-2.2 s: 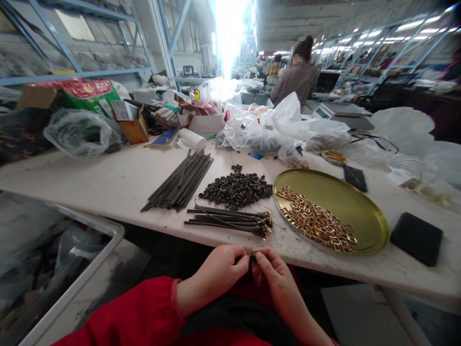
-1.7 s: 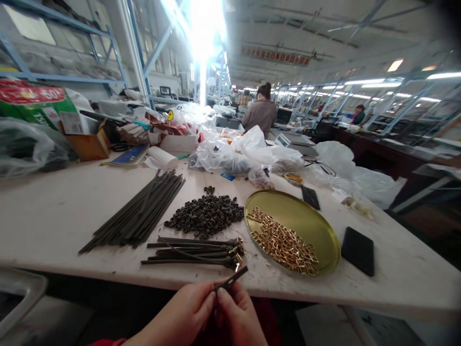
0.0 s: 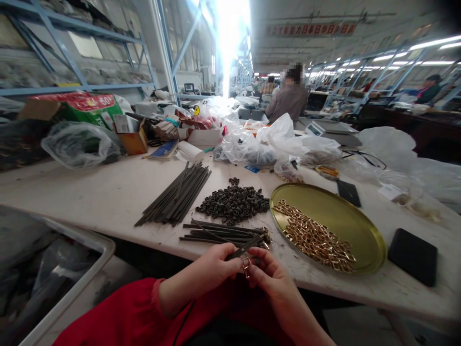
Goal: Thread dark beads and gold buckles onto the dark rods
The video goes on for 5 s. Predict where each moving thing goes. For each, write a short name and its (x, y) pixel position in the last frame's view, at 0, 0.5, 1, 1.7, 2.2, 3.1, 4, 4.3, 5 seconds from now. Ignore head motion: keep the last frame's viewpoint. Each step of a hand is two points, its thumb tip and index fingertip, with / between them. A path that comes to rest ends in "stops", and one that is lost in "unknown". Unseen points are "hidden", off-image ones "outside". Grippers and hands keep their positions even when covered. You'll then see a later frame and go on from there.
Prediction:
dark flat rod: (242, 251) (244, 249) (247, 254) (252, 270) (250, 269) (249, 272) (252, 267) (253, 266) (245, 263)
gold buckle: (246, 265) (247, 262) (256, 253) (246, 268) (246, 267) (249, 271) (254, 266) (255, 263) (251, 264)
left hand: (247, 260)/(243, 269) (244, 258)/(244, 268) (240, 260)/(240, 274) (251, 270)/(242, 274) (245, 269)/(241, 273) (248, 274)/(246, 278) (258, 274)/(254, 271) (257, 270)/(252, 269) (257, 266)/(245, 264)
right hand: (249, 264)/(248, 252) (245, 263)/(246, 259) (256, 255)/(256, 248) (251, 271)/(250, 272) (254, 277)/(249, 267) (256, 278)/(255, 283) (262, 277)/(257, 266) (262, 272)/(259, 263) (256, 272)/(253, 260)

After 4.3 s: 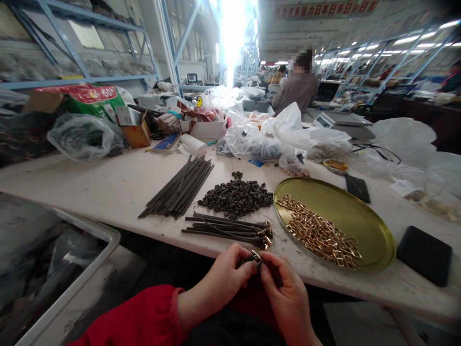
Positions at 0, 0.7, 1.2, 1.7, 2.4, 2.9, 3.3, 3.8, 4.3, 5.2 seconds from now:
dark flat rod: (254, 260) (245, 257) (250, 258) (251, 259) (250, 271) (248, 263) (253, 256) (253, 256) (258, 261) (261, 263)
left hand: (258, 265)/(253, 263) (258, 260)/(246, 258) (251, 263)/(246, 260) (247, 262)/(247, 263) (251, 261)/(247, 265) (250, 256)/(243, 260) (250, 255)/(248, 262) (251, 251)/(249, 260) (258, 267)/(254, 268) (254, 269)/(250, 269)
right hand: (263, 266)/(260, 257) (256, 267)/(254, 255) (260, 262)/(257, 253) (260, 261)/(259, 254) (262, 279)/(253, 267) (253, 272)/(252, 265) (259, 264)/(255, 260) (253, 272)/(244, 261) (259, 261)/(259, 255) (256, 261)/(259, 264)

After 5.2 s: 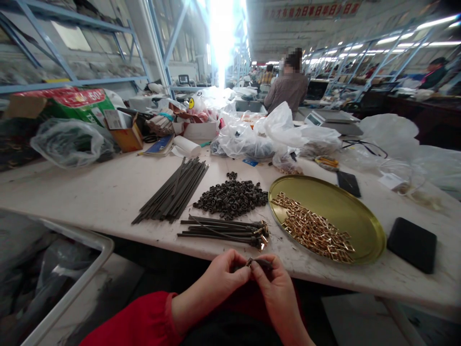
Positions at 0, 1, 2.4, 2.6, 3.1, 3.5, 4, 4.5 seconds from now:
dark flat rod: (256, 263) (245, 276) (245, 270) (248, 262) (245, 256) (244, 260) (245, 268) (250, 269)
gold buckle: (250, 261) (247, 268) (251, 264) (251, 257) (243, 250) (245, 254) (248, 263) (256, 262)
left hand: (250, 270)/(247, 270) (247, 270)/(242, 276) (250, 276)/(248, 277) (252, 266)/(247, 270) (245, 254)/(246, 258) (244, 265)/(248, 262) (248, 273)/(248, 273) (247, 274)/(253, 279)
right hand: (251, 262)/(255, 264) (248, 280)/(250, 282) (250, 269)/(255, 264) (253, 264)/(253, 263) (249, 265)/(244, 250) (250, 265)/(244, 254) (254, 270)/(252, 270) (261, 259)/(259, 258)

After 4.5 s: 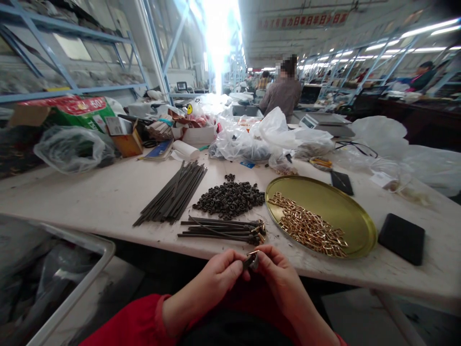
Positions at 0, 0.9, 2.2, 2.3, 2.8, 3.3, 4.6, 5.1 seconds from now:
dark flat rod: (247, 263) (242, 232) (241, 238) (241, 240) (241, 239) (239, 240) (241, 253) (247, 255)
gold buckle: (253, 257) (252, 232) (248, 237) (249, 237) hidden hidden (250, 248) (256, 249)
dark loop bead: hidden hidden (245, 237) (245, 239) (243, 240) hidden (243, 252) (249, 255)
left hand: (244, 268)/(250, 272) (239, 236)/(238, 240) (241, 242)/(243, 248) (241, 242)/(243, 248) (239, 240)/(242, 245) (237, 242)/(244, 244) (240, 260)/(239, 258) (247, 259)/(244, 259)
right hand: (257, 254)/(256, 253) (251, 207)/(251, 207) (245, 239)/(244, 239) (247, 236)/(244, 243) (246, 239)/(242, 238) (241, 238)/(241, 243) (245, 252)/(244, 243) (252, 250)/(246, 248)

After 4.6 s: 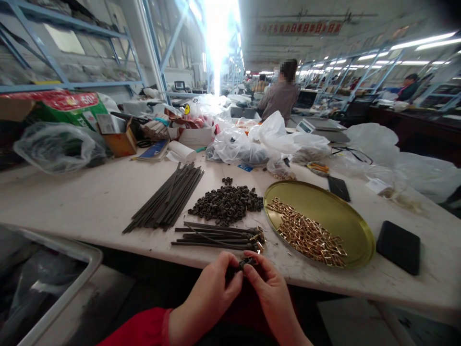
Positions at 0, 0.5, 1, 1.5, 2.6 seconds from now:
dark flat rod: (240, 266) (247, 268) (249, 281) (239, 305) (241, 292)
gold buckle: (250, 260) (256, 261) (263, 279) (255, 298) (257, 288)
dark loop bead: (243, 264) (249, 268) (254, 280) hidden (243, 291)
left hand: (239, 273)/(238, 271) (247, 272)/(244, 273) (244, 289)/(242, 286) (233, 313)/(235, 309) (243, 295)/(243, 296)
right hand: (245, 265)/(243, 254) (253, 262)/(245, 259) (244, 287)/(245, 278) (238, 302)/(244, 301) (242, 286)/(248, 294)

